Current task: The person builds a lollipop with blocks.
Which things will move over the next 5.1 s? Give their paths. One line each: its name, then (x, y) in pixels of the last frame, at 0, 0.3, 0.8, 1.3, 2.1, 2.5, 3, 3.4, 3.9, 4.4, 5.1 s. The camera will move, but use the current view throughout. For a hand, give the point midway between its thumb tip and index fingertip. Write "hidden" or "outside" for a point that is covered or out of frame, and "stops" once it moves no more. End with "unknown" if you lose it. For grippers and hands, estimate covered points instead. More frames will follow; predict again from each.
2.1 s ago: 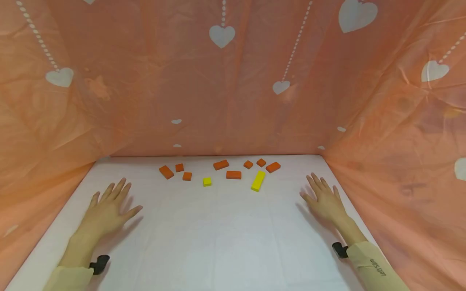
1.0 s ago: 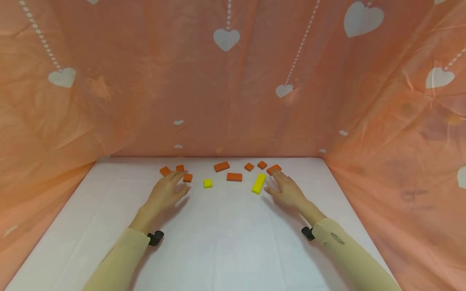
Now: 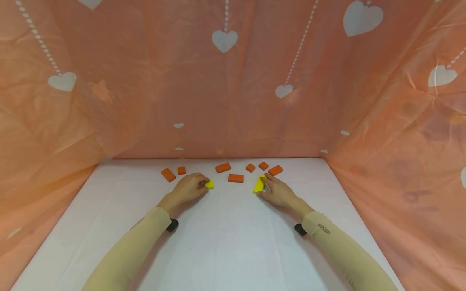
small yellow square block: (210, 184) (210, 185) (210, 185) (213, 185) (225, 204) (227, 209) (228, 211) (229, 211) (230, 214) stops
long yellow block: (259, 184) (259, 185) (256, 186) (244, 196) (230, 230) (230, 236) stops
left hand: (205, 187) (205, 186) (205, 186) (209, 187) (221, 206) (223, 210) stops
right hand: (257, 185) (257, 186) (253, 185) (241, 199) (228, 233) (227, 240) (227, 242) (228, 243) (228, 243) (228, 243) (230, 236)

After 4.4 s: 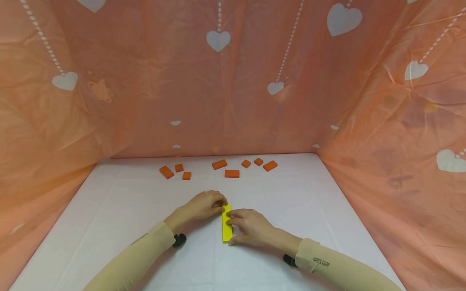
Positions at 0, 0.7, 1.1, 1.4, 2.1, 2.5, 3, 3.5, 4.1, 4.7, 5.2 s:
orange rectangular block: (232, 174) (232, 174) (232, 174) (232, 174) (232, 173) (232, 174) (230, 179) (227, 195) (226, 200) stops
left hand: (223, 208) (222, 206) (221, 212) (222, 223) (225, 231) stops
right hand: (225, 234) (227, 227) (242, 190) (242, 176) (232, 173) (232, 175) (231, 180) (229, 195) (228, 200) stops

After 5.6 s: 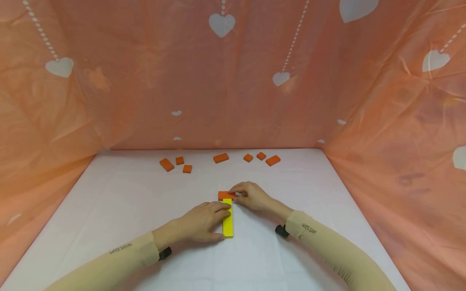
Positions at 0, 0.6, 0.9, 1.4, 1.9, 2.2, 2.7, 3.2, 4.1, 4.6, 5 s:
small orange square block: (187, 169) (187, 169) (187, 169) (187, 169) (187, 169) (188, 169) (188, 168) (192, 171) (217, 181) (220, 186) (221, 186)
left hand: (225, 227) (225, 226) (223, 217) (200, 179) (184, 169) (183, 169) (183, 170) (188, 172) (213, 183) (217, 188) (218, 187)
right hand: (228, 196) (230, 192) (231, 193) (225, 210) (225, 216) (224, 217) unknown

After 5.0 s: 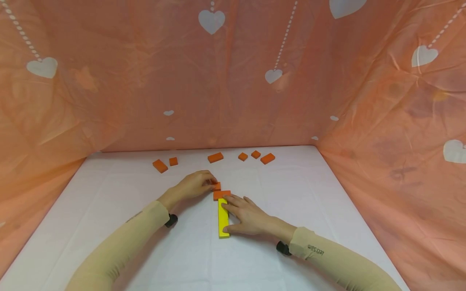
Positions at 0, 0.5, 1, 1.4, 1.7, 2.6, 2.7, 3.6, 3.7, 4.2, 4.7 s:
small orange square block: (173, 161) (173, 161) (173, 161) (173, 161) (173, 161) (173, 161) (174, 160) (176, 161) (179, 161) (199, 164) (218, 174)
left hand: (213, 187) (215, 188) (215, 189) (211, 180) (200, 168) (171, 158) (171, 158) (173, 162) (176, 161) (196, 167) (215, 177)

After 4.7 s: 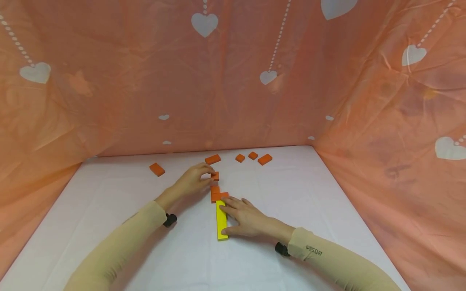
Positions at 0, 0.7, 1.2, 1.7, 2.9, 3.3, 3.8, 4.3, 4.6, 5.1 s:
small orange square block: (215, 175) (225, 188) stops
left hand: (212, 179) (223, 189) (223, 188) (225, 188) (223, 189) (219, 180) (184, 162) (157, 164) (154, 168) (156, 171)

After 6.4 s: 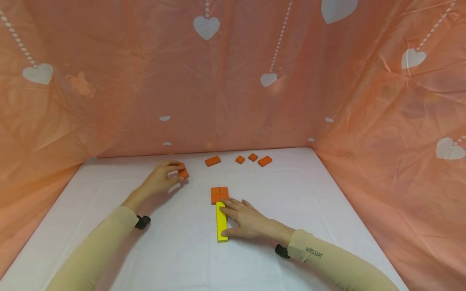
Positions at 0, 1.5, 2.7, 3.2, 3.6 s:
orange rectangular block: (183, 171) (206, 188) stops
left hand: (181, 174) (204, 190) stops

